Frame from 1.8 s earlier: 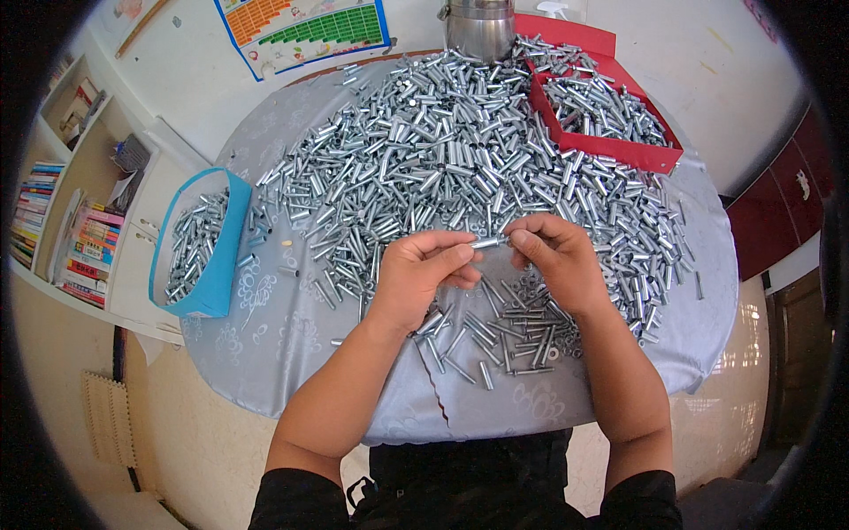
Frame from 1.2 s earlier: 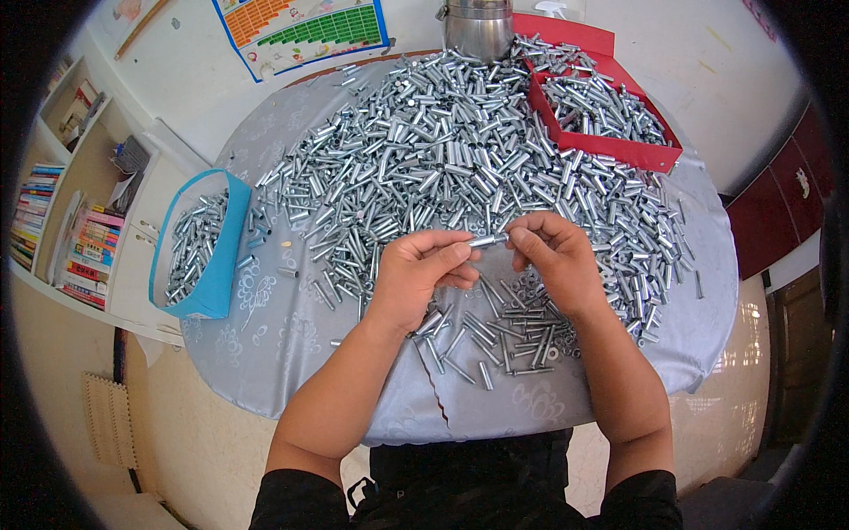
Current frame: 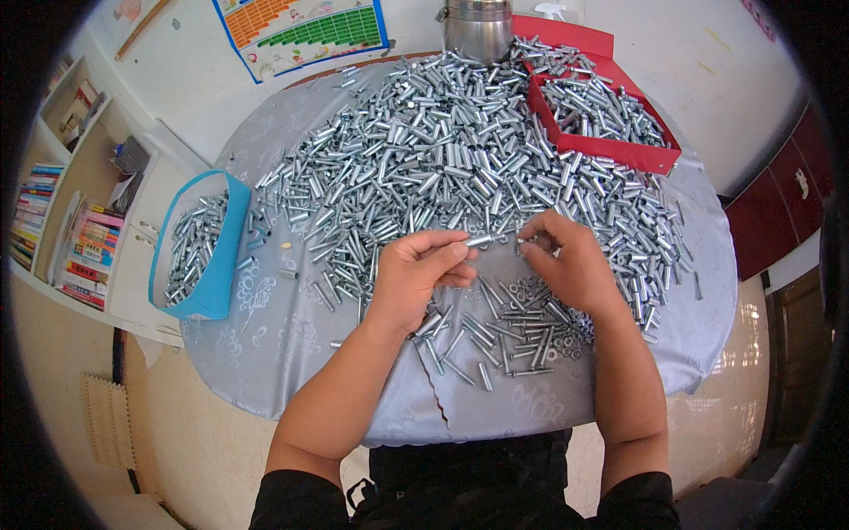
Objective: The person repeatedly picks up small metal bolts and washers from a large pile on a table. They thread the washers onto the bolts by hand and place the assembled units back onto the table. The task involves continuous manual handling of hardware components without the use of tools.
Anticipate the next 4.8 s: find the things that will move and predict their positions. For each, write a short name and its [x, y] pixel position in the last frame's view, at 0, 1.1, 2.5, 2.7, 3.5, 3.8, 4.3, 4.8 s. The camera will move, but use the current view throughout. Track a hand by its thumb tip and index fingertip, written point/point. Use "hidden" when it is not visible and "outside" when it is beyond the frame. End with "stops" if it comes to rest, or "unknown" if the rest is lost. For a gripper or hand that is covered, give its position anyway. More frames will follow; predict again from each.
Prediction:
silver expansion bolt: [478, 241] [488, 252] [487, 248] [486, 246] [484, 249] [486, 253] [563, 148] [618, 62]
small metal nut: [520, 242] [507, 251] [508, 246] [504, 246] [500, 247] [504, 251] hidden hidden
right hand: [531, 253]/[528, 239] [511, 249]/[517, 263] [513, 256]/[514, 253] [511, 250]/[513, 252] [506, 257]/[501, 250] [510, 259]/[504, 256] [587, 189]/[563, 183] [566, 199]/[552, 206]

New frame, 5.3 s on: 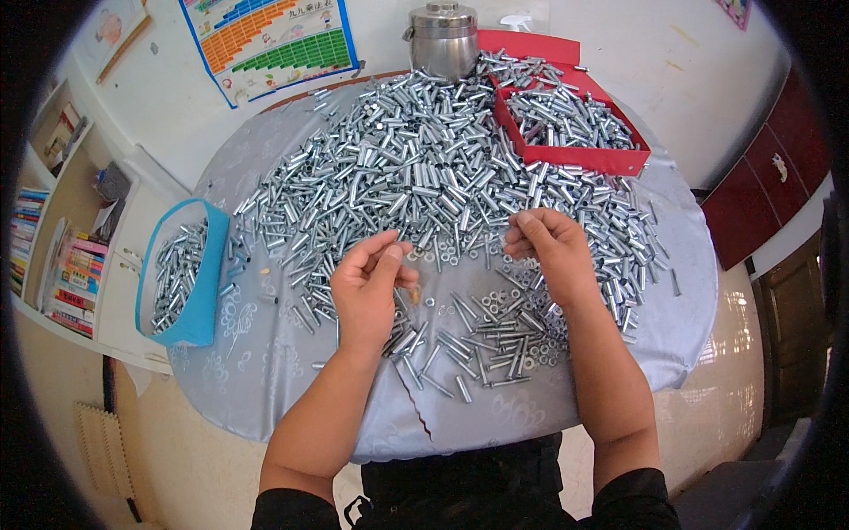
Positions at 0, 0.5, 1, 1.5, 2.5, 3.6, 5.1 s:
silver expansion bolt: hidden hidden hidden hidden [429, 247] [444, 260] [430, 249]
metal sleeve tube: hidden hidden hidden hidden hidden [470, 256] [433, 249]
left hand: [394, 249]/[397, 235] [392, 248]/[395, 234] [393, 248]/[396, 234] [425, 261]/[426, 247] [411, 259]/[414, 249] [426, 266]/[433, 255] [417, 256]/[421, 247]
right hand: [526, 216]/[513, 224] [533, 216]/[528, 219] [491, 260]/[503, 254] [478, 259]/[480, 249] [477, 258]/[473, 240] [483, 261]/[477, 253] [526, 254]/[528, 246]

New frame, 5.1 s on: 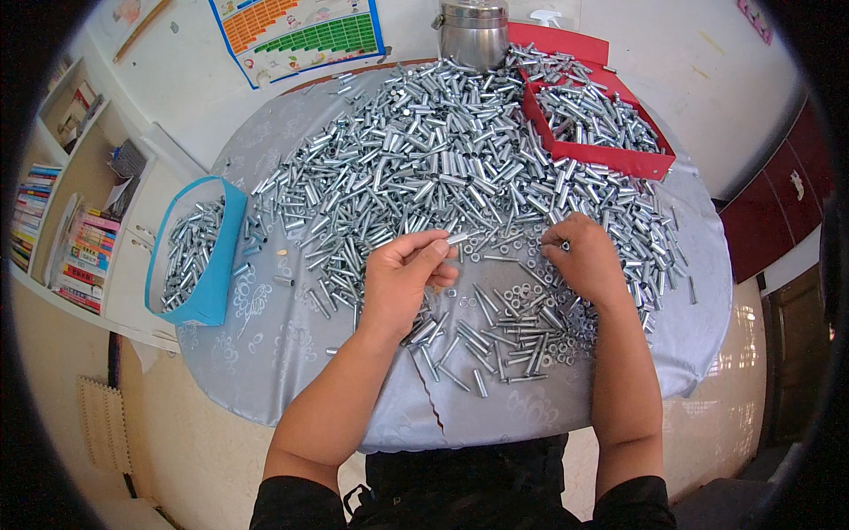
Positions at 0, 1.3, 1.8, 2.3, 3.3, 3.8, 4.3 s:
silver expansion bolt: [455, 238] [473, 254] [476, 255] [475, 254] [448, 233] [470, 249] [474, 253]
metal sleeve tube: [458, 238] [474, 253] [476, 255] [475, 254] [448, 233] [470, 249] [474, 253]
small metal washer: [565, 245] [514, 240] [493, 252] [491, 253] hidden hidden hidden
left hand: [441, 245]/[445, 236] [460, 260]/[464, 246] [461, 261]/[466, 249] [460, 261]/[466, 249] [434, 242]/[439, 228] [454, 255]/[461, 243] [459, 259]/[465, 247]
right hand: [550, 250]/[552, 242] [521, 246]/[519, 239] [504, 260]/[503, 250] [502, 262]/[504, 255] [480, 308]/[480, 297] [511, 240]/[511, 238] [499, 256]/[498, 244]

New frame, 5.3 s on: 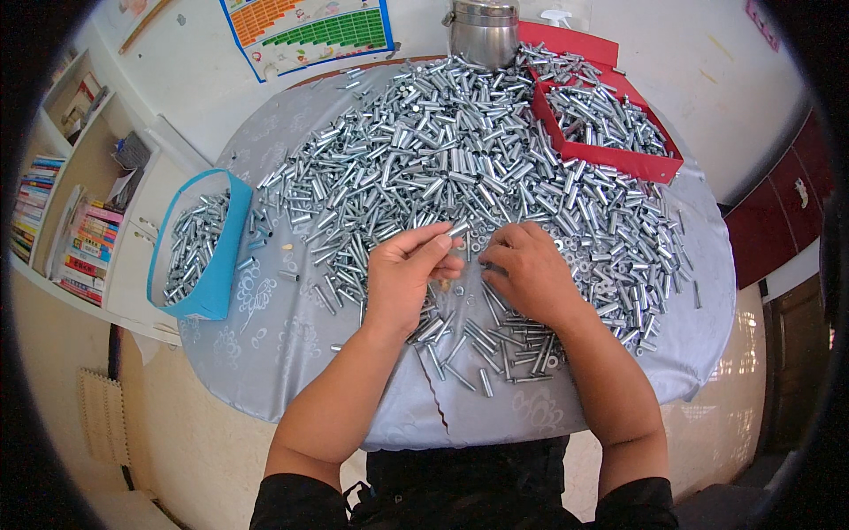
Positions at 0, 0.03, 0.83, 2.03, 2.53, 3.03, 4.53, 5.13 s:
silver expansion bolt: [459, 231] [459, 231] [482, 251] [488, 252] [488, 253] [487, 253] [484, 252] [547, 160]
metal sleeve tube: [459, 231] [459, 231] [482, 251] hidden [487, 253] [487, 253] [484, 252] hidden
left hand: [444, 241]/[448, 228] [445, 241]/[449, 229] [467, 258]/[472, 244] unknown
right hand: [492, 274]/[492, 262] [492, 274]/[492, 261] [509, 252]/[506, 244] [510, 257]/[509, 255] [512, 256]/[510, 249] [510, 263]/[505, 253] [507, 255]/[502, 250] [583, 197]/[564, 188]

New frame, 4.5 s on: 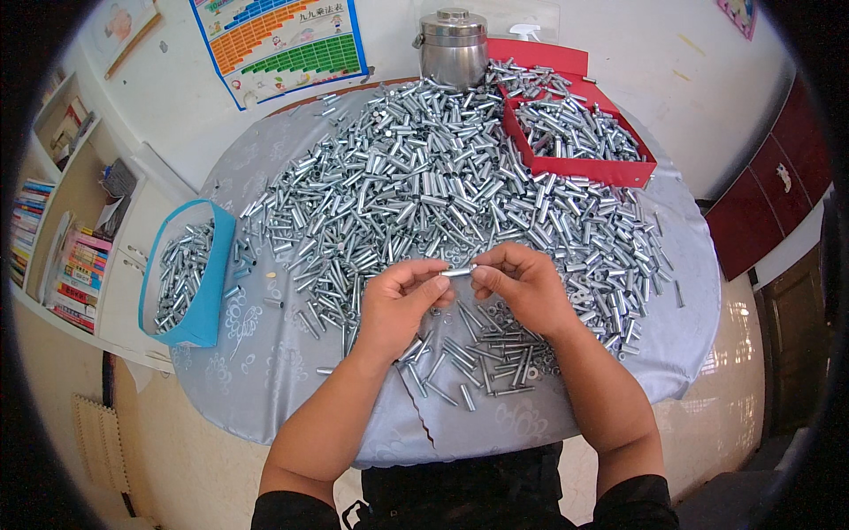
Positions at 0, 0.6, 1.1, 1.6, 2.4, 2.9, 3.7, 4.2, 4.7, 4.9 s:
silver expansion bolt: [458, 272] [514, 177] hidden hidden hidden hidden hidden hidden hidden hidden
silver expansion bolt: hidden hidden [479, 273] [479, 273] [473, 274] [457, 267] [453, 263] [453, 269] stops
metal sleeve tube: hidden hidden hidden hidden hidden hidden [502, 254] [482, 264] [463, 272] [459, 271]
left hand: [442, 277]/[446, 266] [406, 258]/[411, 243] [403, 256]/[407, 241] [402, 257]/[405, 241] [416, 262]/[418, 249] [440, 279]/[442, 271] [432, 274]/[433, 264] [434, 276]/[437, 265] [440, 278]/[445, 266] [444, 280]/[450, 265]
right hand: [480, 272]/[475, 268] [552, 211]/[533, 203] [579, 202]/[560, 205] [511, 252]/[512, 248] [486, 281]/[481, 272] [510, 260]/[513, 245] [504, 261]/[502, 248] [493, 273]/[485, 258] [484, 281]/[480, 263] [482, 279]/[480, 264]

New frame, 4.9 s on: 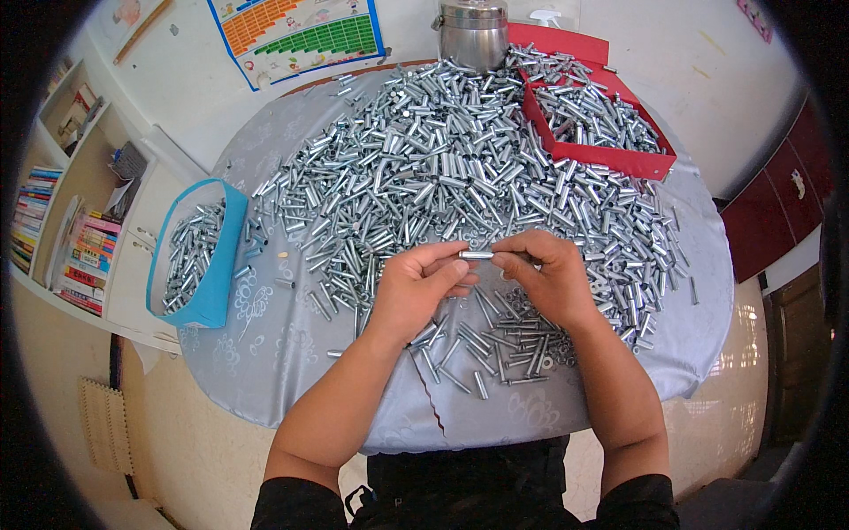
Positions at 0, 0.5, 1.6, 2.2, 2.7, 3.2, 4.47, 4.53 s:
silver expansion bolt: [471, 254] [464, 249] [477, 260] [451, 235] [464, 246] hidden [466, 248] [467, 248]
metal sleeve tube: [478, 254] [466, 249] [478, 260] [452, 234] [466, 245] hidden [468, 248] [468, 248]
small metal washer: hidden hidden hidden [454, 295] [507, 235] [492, 248] hidden hidden
left hand: [462, 264]/[468, 248] [451, 256]/[454, 243] [461, 266]/[468, 253] [436, 245]/[440, 234] [448, 255]/[453, 242] unknown
right hand: [501, 264]/[499, 249] [516, 273]/[514, 264] [499, 266]/[498, 250] [478, 309]/[470, 304] [509, 246]/[511, 239] [500, 257]/[500, 242] [506, 255]/[504, 242] [508, 249]/[506, 237]

